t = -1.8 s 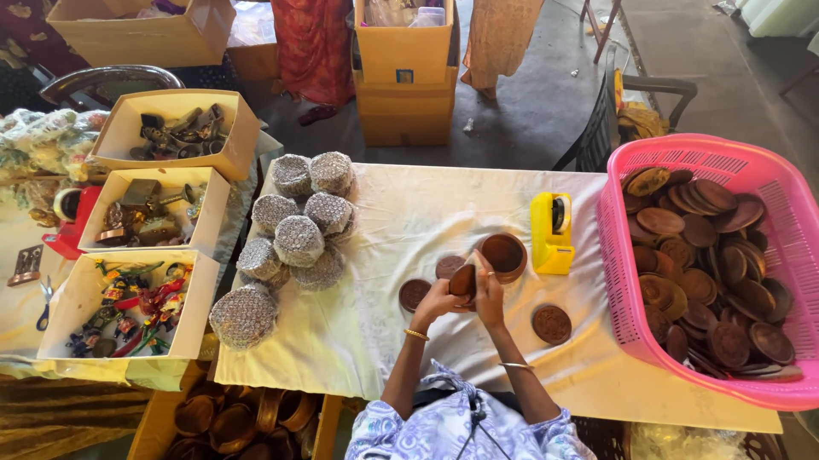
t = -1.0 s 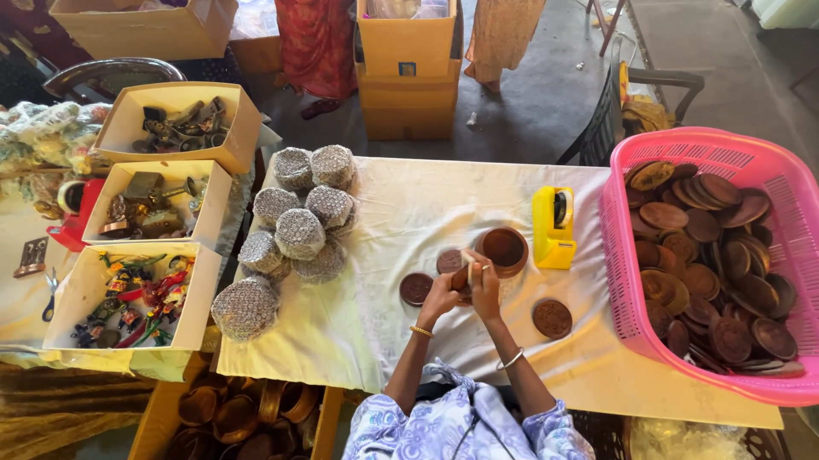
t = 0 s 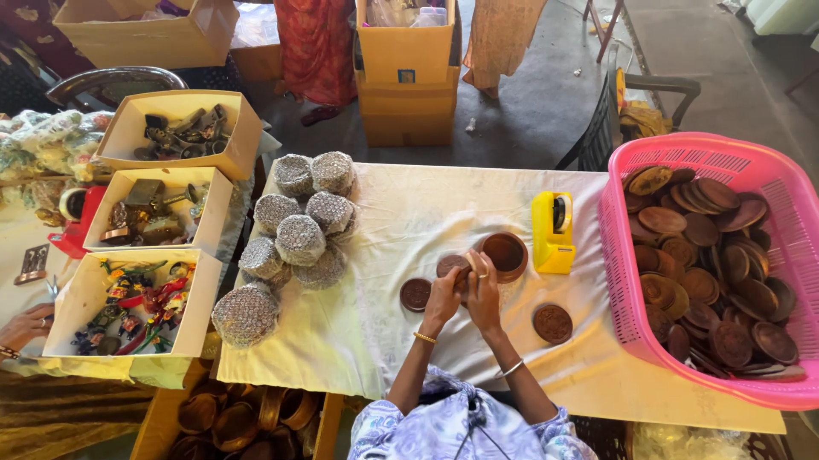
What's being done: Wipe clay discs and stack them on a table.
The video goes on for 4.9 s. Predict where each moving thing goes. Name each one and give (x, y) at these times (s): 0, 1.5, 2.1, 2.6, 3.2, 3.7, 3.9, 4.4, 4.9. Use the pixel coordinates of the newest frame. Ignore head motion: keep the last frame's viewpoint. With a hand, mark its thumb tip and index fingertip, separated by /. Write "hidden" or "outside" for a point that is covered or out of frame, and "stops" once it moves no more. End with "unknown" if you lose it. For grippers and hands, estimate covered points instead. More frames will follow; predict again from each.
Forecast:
small white wiping cloth: (471, 267) (482, 272) (479, 273) (465, 286) (467, 280) (461, 282) (462, 280) (487, 271) (463, 272)
brown clay disc: (461, 280) (458, 275) (454, 276) (463, 302) (449, 281) (444, 275) (448, 271) (453, 277) (459, 295)
left hand: (464, 281)/(465, 271) (456, 269)/(462, 269) (452, 274)/(462, 283) (457, 290)/(455, 302) (435, 268)/(448, 281) (433, 266)/(439, 285) (435, 265)/(441, 283) (449, 284)/(455, 303) (459, 290)/(466, 299)
right hand: (470, 270)/(471, 250) (473, 281)/(477, 262) (475, 277)/(473, 265) (474, 277)/(456, 279) (471, 280)/(462, 272) (460, 282)/(458, 269) (459, 285)/(460, 269) (480, 276)/(502, 251) (464, 279)/(461, 267)

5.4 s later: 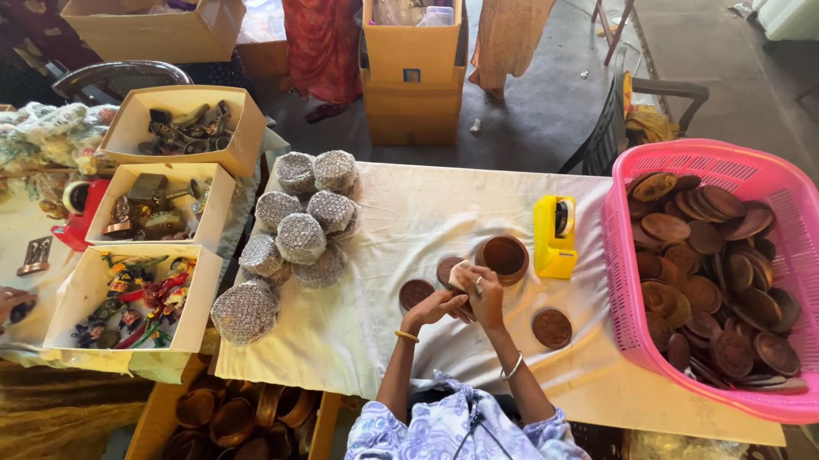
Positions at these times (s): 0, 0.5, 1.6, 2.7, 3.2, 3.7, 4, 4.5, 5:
small white wiping cloth: (462, 275) (465, 274) (479, 277) (497, 262) (602, 238) (545, 254) (445, 281) (492, 267) (460, 279)
brown clay disc: (458, 302) (457, 283) (463, 282) (474, 284) stops
brown clay disc: (449, 271) (449, 271) (449, 271) (449, 271) (459, 264) (453, 265) (451, 267) (463, 281) (459, 289)
left hand: (467, 297)/(471, 312) (453, 284)/(461, 294) (455, 286)/(460, 299) (440, 286)/(443, 288) (471, 283)/(457, 256) (431, 261)/(460, 264) (431, 266)/(460, 262) (458, 283)/(461, 272) (462, 287)/(459, 273)
right hand: (463, 276)/(461, 267) (465, 279)/(466, 264) (479, 273)/(474, 267) (500, 262)/(500, 256) (609, 245)/(602, 246) (545, 254)/(549, 245) (451, 287)/(446, 276) (489, 269)/(493, 258) (472, 285)/(465, 275)

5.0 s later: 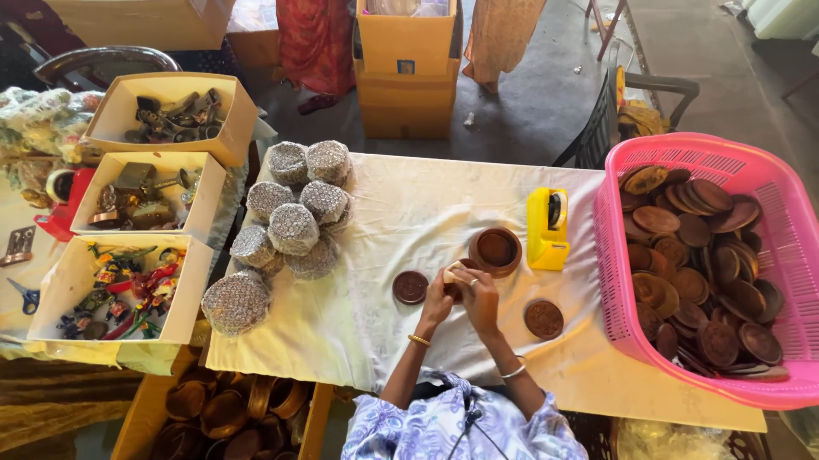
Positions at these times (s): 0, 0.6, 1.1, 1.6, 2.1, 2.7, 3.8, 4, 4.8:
small white wiping cloth: (454, 273) (459, 271) (447, 284) (450, 275) (442, 285) (457, 287) (481, 273) (470, 273) (478, 274)
brown clay disc: (454, 284) (452, 284) (438, 266) (448, 289) (445, 269) (445, 268) (464, 276) (461, 284) (459, 283)
left hand: (456, 282)/(453, 268) (454, 283)/(453, 265) (428, 267)/(428, 260) (443, 270)/(454, 281) (416, 268)/(432, 277) (420, 267)/(435, 265) (465, 297)/(464, 275) (465, 302)/(468, 279) (441, 271)/(447, 277)
right hand: (466, 280)/(460, 269) (463, 274)/(464, 265) (444, 288)/(447, 280) (450, 278)/(443, 270) (442, 293)/(435, 285) (457, 291)/(452, 283) (479, 275)/(480, 264) (470, 277)/(470, 268) (474, 276)/(475, 271)

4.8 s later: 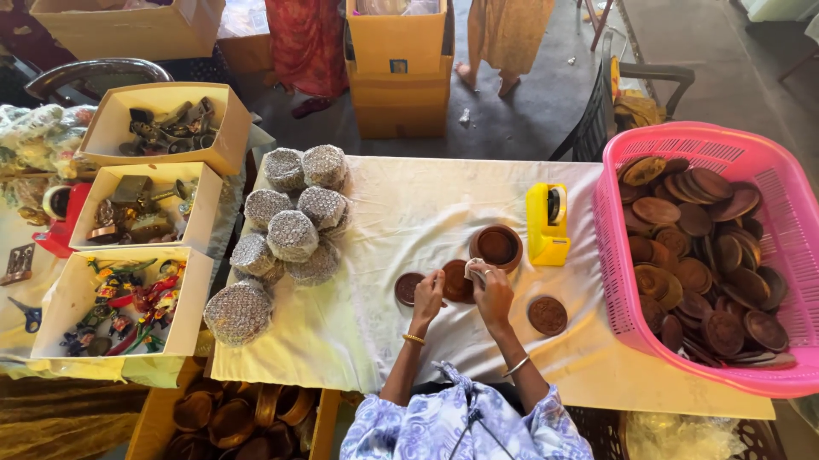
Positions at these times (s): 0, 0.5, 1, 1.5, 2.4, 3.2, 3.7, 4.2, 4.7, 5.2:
small white wiping cloth: (476, 270) (443, 280) (450, 277) (457, 275) (455, 262) (460, 258) (458, 271) (456, 280) (462, 270) (459, 269)
brown clay disc: (457, 280) (443, 263) (449, 292) (453, 284) (450, 279) (455, 277) (458, 284) (457, 284) (445, 267) (455, 281)
left hand: (439, 268)/(445, 274) (424, 264)/(441, 269) (434, 267)/(446, 281) (449, 268)/(459, 268) (417, 269)/(455, 258) (442, 261)/(460, 264) (461, 289)/(463, 281) (462, 291)/(459, 283) (434, 261)/(440, 261) (449, 258)/(456, 278)
right hand: (471, 272)/(473, 267) (444, 291)/(439, 285) (447, 291)/(444, 283) (453, 278)/(452, 266) (455, 270)/(451, 259) (459, 267)/(457, 255) (462, 272)/(455, 257) (459, 272)/(453, 265) (466, 267)/(472, 253) (464, 267)/(454, 256)

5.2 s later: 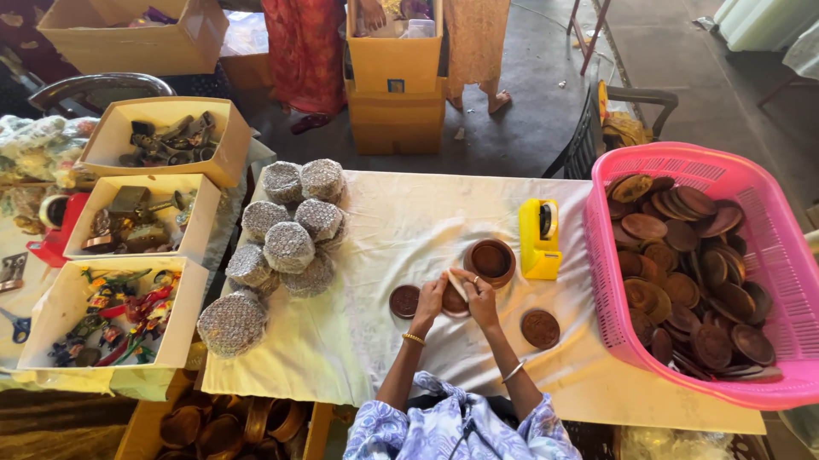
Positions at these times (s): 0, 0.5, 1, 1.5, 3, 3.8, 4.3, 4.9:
small white wiping cloth: (457, 284) (483, 267) (468, 268) (472, 288) (470, 287) (478, 279) (470, 293) (472, 300)
brown clay disc: (453, 296) (463, 268) (448, 271) (465, 298) (463, 298) (459, 284) (465, 303) (464, 311)
left hand: (447, 273)/(454, 293) (450, 256)/(452, 255) (439, 262)/(444, 266) (454, 280)/(461, 298) (456, 287)/(465, 303) (457, 278)/(466, 292) (457, 291)/(463, 307) (456, 291)/(468, 306)
right hand: (462, 282)/(452, 271) (474, 275)/(487, 254) (467, 273)/(465, 258) (486, 270)/(460, 277) (481, 277)/(460, 282) (477, 281)/(472, 274) (478, 283)/(460, 289) (485, 277)/(464, 290)

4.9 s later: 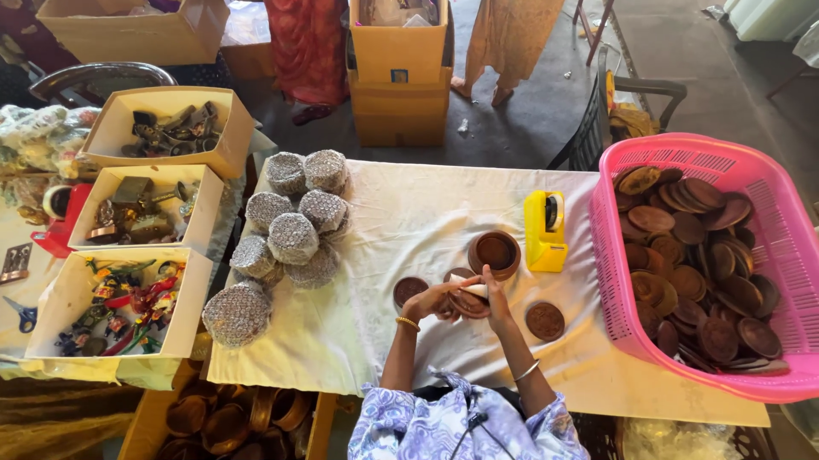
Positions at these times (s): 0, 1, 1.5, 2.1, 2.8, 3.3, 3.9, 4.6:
small white wiping cloth: (476, 290) (468, 276) (465, 286) (471, 282) (473, 266) (457, 276) (444, 290) (461, 277)
brown clay disc: (468, 300) (462, 291) (460, 299) (466, 294) (459, 279) (450, 285) (454, 285) (456, 302)
left hand: (460, 281)/(472, 296) (455, 281)/(463, 296) (452, 279)/(457, 296) (458, 281)/(465, 292) (449, 267)/(457, 254) (435, 264)/(467, 262) (430, 266)/(464, 268) (440, 274)/(458, 287)
right hand: (489, 266)/(468, 281) (479, 270)/(461, 275) (478, 277)/(469, 281) (494, 267)/(474, 275) (479, 272)/(491, 253) (465, 281)/(461, 261) (449, 289)/(438, 278) (460, 280)/(460, 265)

